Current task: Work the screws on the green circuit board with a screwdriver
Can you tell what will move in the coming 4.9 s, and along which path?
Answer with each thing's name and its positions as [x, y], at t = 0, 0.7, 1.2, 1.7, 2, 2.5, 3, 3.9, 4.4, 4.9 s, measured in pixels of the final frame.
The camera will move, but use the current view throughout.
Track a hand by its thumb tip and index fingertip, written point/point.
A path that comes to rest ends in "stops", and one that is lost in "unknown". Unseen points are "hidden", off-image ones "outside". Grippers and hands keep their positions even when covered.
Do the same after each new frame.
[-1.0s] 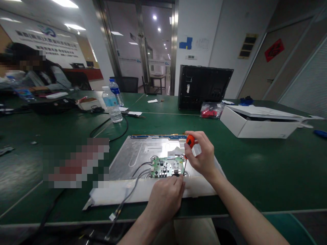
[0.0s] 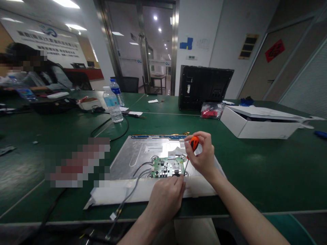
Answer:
left hand: [182, 183]/[184, 181] [182, 182]/[183, 182] [183, 182]/[184, 180] [183, 182]/[185, 179] [183, 183]/[184, 179] [184, 183]/[185, 178] [183, 182]/[184, 181] [181, 174]/[185, 174] stops
right hand: [186, 144]/[192, 137] [191, 145]/[187, 135] [190, 145]/[187, 134] [188, 145]/[186, 132] [184, 146]/[186, 135] [185, 146]/[187, 135] [187, 145]/[187, 134] [186, 146]/[187, 136] stops

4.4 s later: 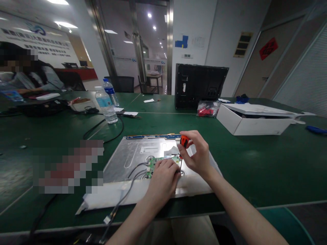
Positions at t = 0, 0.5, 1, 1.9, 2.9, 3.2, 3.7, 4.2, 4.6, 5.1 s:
right hand: [181, 146]/[180, 136] [181, 147]/[180, 136] [185, 145]/[185, 135] [182, 146]/[182, 136] [180, 148]/[180, 139] [179, 148]/[179, 139] [180, 149]/[178, 137] [176, 149]/[179, 137] stops

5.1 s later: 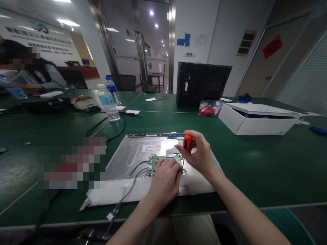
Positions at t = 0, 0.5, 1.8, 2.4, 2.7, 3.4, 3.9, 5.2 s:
orange-handled screwdriver: [187, 146] [187, 146] [185, 146] [189, 144] [194, 140] [206, 170] [219, 169] [254, 156]
silver LCD panel: [159, 165] [159, 165] [159, 165] [159, 165] [159, 165] [162, 162] [174, 164] [233, 159]
green circuit board: [166, 164] [166, 164] [166, 164] [166, 164] [166, 164] [166, 167] [178, 168] [239, 163]
right hand: [177, 146]/[185, 136] [180, 148]/[181, 134] [179, 149]/[183, 135] [183, 146]/[187, 133] [189, 142]/[192, 128] [199, 167]/[199, 163] [212, 166]/[213, 166] [249, 156]/[247, 156]

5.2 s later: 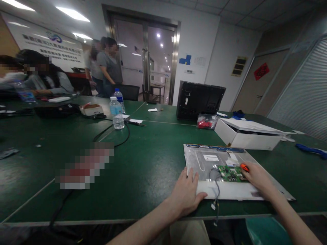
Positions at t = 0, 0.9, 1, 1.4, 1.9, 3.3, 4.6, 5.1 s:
orange-handled screwdriver: [246, 169] [267, 187] [267, 188] [268, 187] [273, 173] [279, 182] [267, 175] [266, 179]
silver LCD panel: [227, 169] [235, 172] [234, 173] [235, 173] [248, 173] [264, 172] [295, 174] [295, 176]
green circuit board: [232, 174] [241, 177] [240, 177] [241, 177] [254, 177] [268, 174] [304, 179] [305, 181]
left hand: [208, 194]/[198, 174] [214, 198]/[204, 177] [215, 198]/[204, 178] [216, 201]/[205, 179] [235, 207]/[220, 179] [258, 205]/[240, 177] [241, 214]/[235, 197] [206, 221]/[204, 196]
right hand: [242, 169]/[240, 169] [254, 182]/[260, 188] [256, 184]/[261, 190] [260, 186]/[258, 184] [261, 169]/[262, 171] [266, 180]/[268, 183] [263, 175]/[267, 182] unknown

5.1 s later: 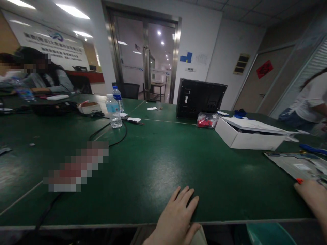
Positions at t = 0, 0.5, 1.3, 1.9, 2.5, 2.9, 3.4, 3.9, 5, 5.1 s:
orange-handled screwdriver: [268, 181] [267, 184] [209, 211] outside [191, 187] [192, 176] [191, 171] [179, 163] [180, 141] [186, 139]
silver LCD panel: [300, 178] [301, 181] [222, 182] [181, 187] [162, 180] stops
green circuit board: [311, 184] [313, 187] [228, 187] [187, 193] [165, 186] stops
left hand: [203, 227]/[202, 199] [207, 235]/[202, 198] [176, 172]/[178, 166] [149, 178]/[151, 170] [129, 178]/[131, 169] [135, 174]/[138, 166] [144, 174]/[144, 177] [145, 167]/[149, 170] [149, 165]/[152, 167] [148, 165]/[152, 166]

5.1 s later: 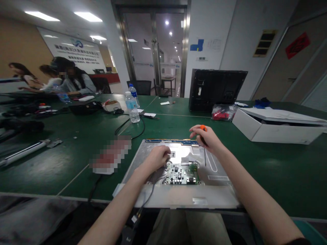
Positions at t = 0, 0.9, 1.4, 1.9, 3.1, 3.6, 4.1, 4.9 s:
orange-handled screwdriver: [203, 131] [206, 181] [206, 174] [206, 169] [206, 173] [200, 149] [192, 146] [183, 142]
green circuit board: [182, 174] [182, 175] [182, 169] [182, 164] [182, 174] stops
left hand: [167, 156]/[170, 157] [166, 171]/[172, 168] [166, 166]/[173, 167] [166, 165]/[170, 163] [166, 180]/[172, 165] [166, 177]/[169, 164] [166, 157]/[165, 159] [166, 165]/[168, 167]
right hand: [191, 130]/[188, 135] [204, 176]/[193, 170] [200, 174]/[194, 167] [201, 168]/[193, 163] [197, 180]/[191, 165] [201, 130]/[191, 144] [194, 131]/[186, 143] [183, 128]/[178, 139]

